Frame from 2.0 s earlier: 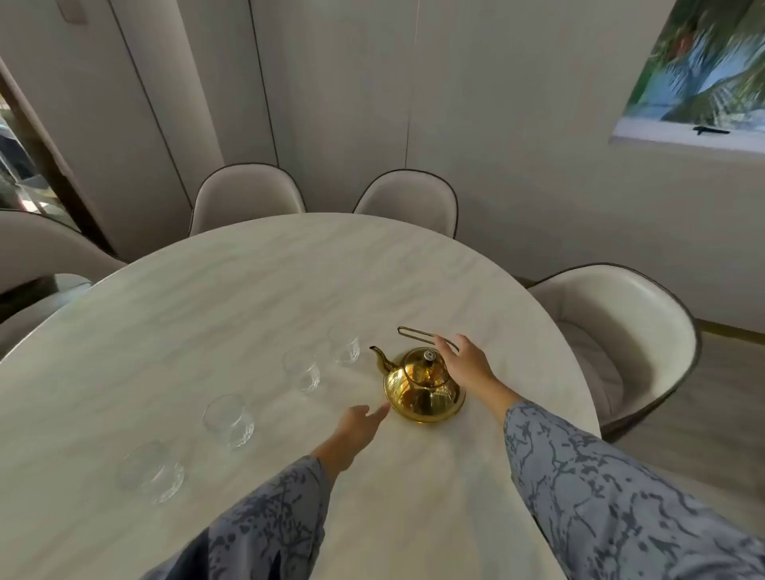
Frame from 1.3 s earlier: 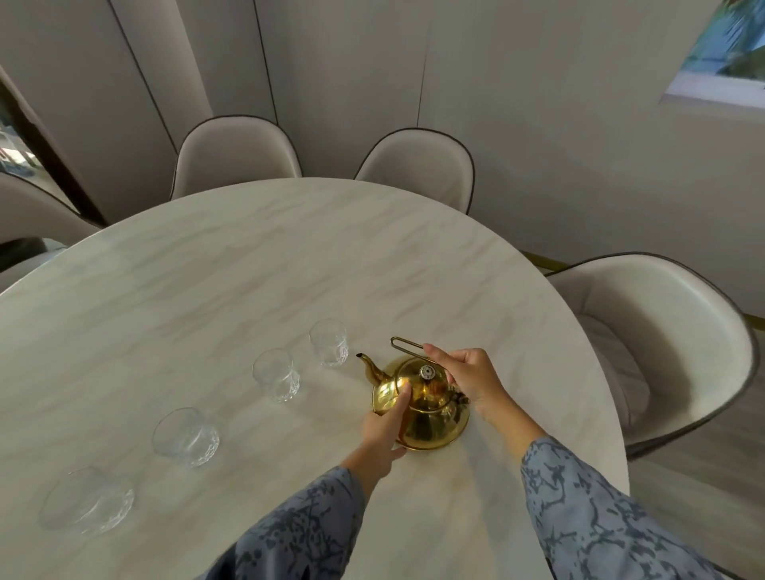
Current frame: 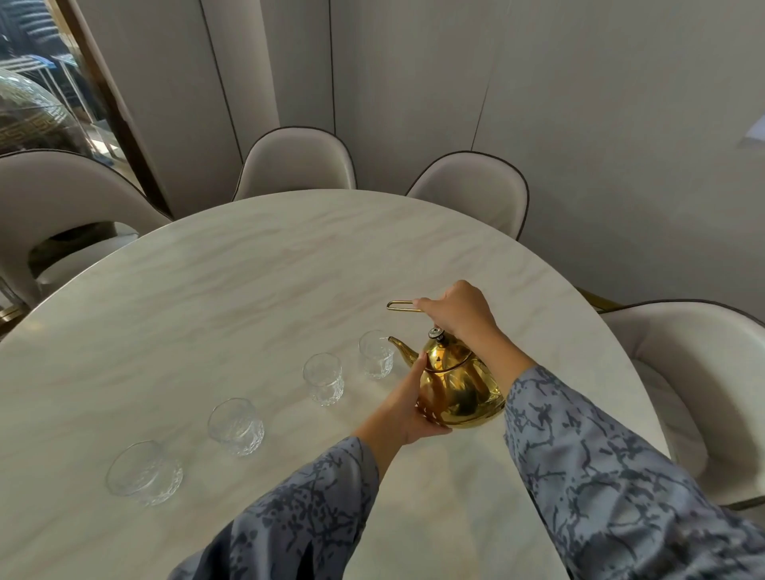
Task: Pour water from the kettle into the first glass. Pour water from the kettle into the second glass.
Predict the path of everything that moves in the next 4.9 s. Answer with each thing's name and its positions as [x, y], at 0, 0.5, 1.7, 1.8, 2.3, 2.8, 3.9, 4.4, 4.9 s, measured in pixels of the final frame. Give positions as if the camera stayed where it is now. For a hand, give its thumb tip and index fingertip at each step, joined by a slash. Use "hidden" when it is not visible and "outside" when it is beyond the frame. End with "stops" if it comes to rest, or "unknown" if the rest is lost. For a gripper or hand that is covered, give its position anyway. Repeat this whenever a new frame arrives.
golden kettle: [454, 383] [459, 375] [468, 372] [468, 371] [462, 374] [451, 386] [405, 412] [404, 402] [407, 393]
left hand: [432, 354]/[440, 387] [438, 346]/[445, 382] [449, 341]/[452, 385] [449, 340]/[453, 384] [443, 342]/[447, 387] [430, 352]/[433, 382] [378, 380]/[390, 415] [379, 370]/[391, 407] [379, 357]/[390, 398]
right hand: [416, 299]/[437, 316] [417, 291]/[438, 302] [424, 285]/[444, 295] [424, 282]/[444, 292] [422, 289]/[440, 297] [424, 306]/[445, 328] [356, 324]/[378, 339] [352, 314]/[368, 327] [349, 302]/[364, 312]

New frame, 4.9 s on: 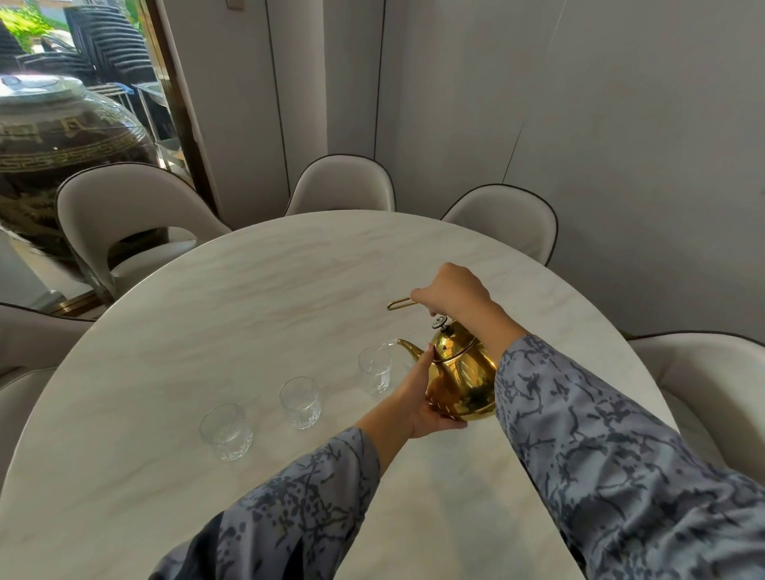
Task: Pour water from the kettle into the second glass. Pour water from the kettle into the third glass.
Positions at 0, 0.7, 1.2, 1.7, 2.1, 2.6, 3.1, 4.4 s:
golden kettle: [460, 374] [459, 375] [452, 390] [440, 397] [424, 400] [384, 428] [369, 424] [362, 414]
left hand: [438, 343]/[439, 385] [439, 344]/[436, 385] [431, 357]/[434, 393] [419, 361]/[415, 392] [403, 363]/[401, 394] [358, 395]/[362, 423] [347, 391]/[358, 430] [341, 382]/[354, 427]
right hand: [419, 294]/[432, 302] [421, 295]/[432, 307] [417, 309]/[434, 321] [417, 319]/[435, 342] [404, 319]/[424, 348] [349, 342]/[371, 363] [322, 338]/[343, 347] [313, 326]/[327, 336]

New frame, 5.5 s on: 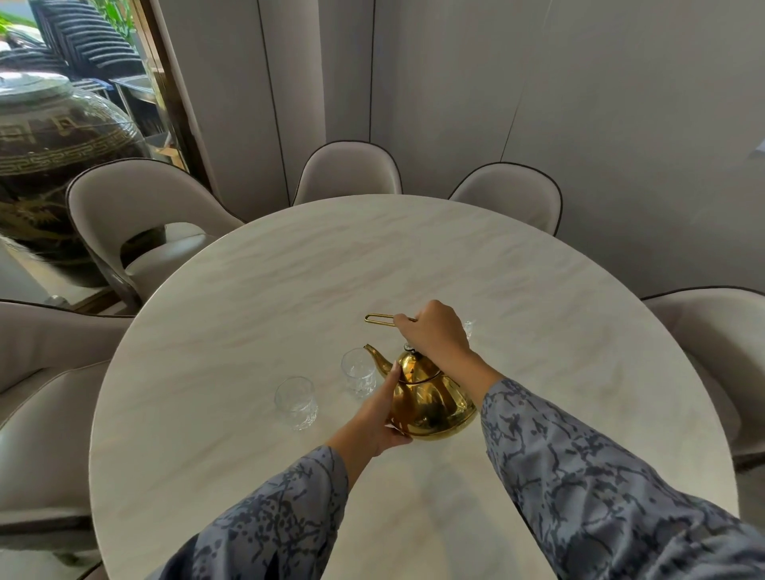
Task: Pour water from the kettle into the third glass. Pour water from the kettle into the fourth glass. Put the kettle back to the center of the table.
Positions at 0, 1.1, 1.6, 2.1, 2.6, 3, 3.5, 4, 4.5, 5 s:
golden kettle: [428, 395] [369, 412] [367, 406] [374, 396] [375, 393] [376, 393] [368, 414] [380, 432] [477, 458] [554, 422]
left hand: [403, 361]/[405, 393] [342, 384]/[357, 425] [339, 380]/[363, 422] [343, 372]/[370, 416] [344, 368]/[371, 412] [345, 369]/[371, 410] [342, 387]/[349, 414] [353, 402]/[350, 429] [454, 421]/[442, 451] [538, 387]/[505, 413]
right hand: [400, 316]/[421, 336] [310, 340]/[331, 347] [303, 335]/[318, 344] [305, 326]/[320, 338] [303, 320]/[320, 332] [307, 321]/[321, 332] [319, 341]/[339, 356] [357, 356]/[383, 387] [466, 373]/[495, 414] [569, 351]/[589, 392]

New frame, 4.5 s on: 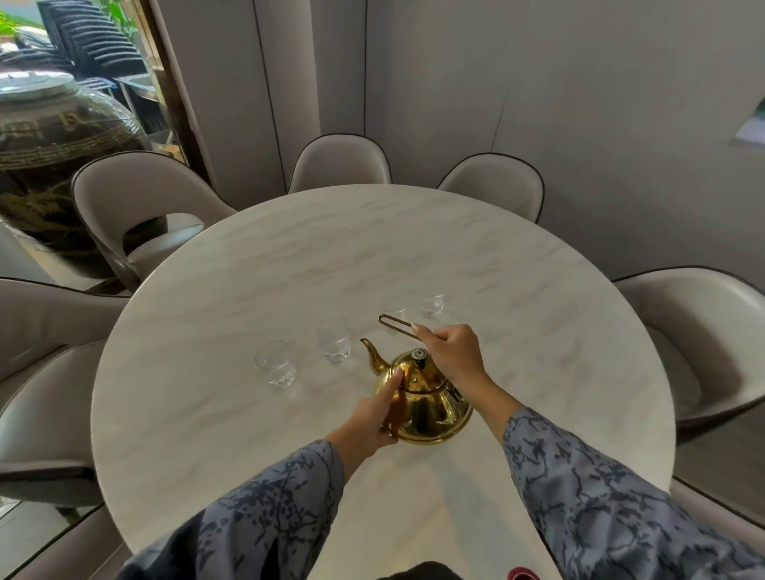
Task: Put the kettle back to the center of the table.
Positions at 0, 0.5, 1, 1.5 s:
golden kettle: [423, 398] [496, 371] [518, 335] [515, 328]
left hand: [406, 368]/[400, 400] [485, 342]/[461, 370] [510, 329]/[493, 343] [505, 329]/[493, 336]
right hand: [414, 324]/[436, 356] [509, 308]/[522, 341] [533, 287]/[540, 315] [531, 290]/[534, 312]

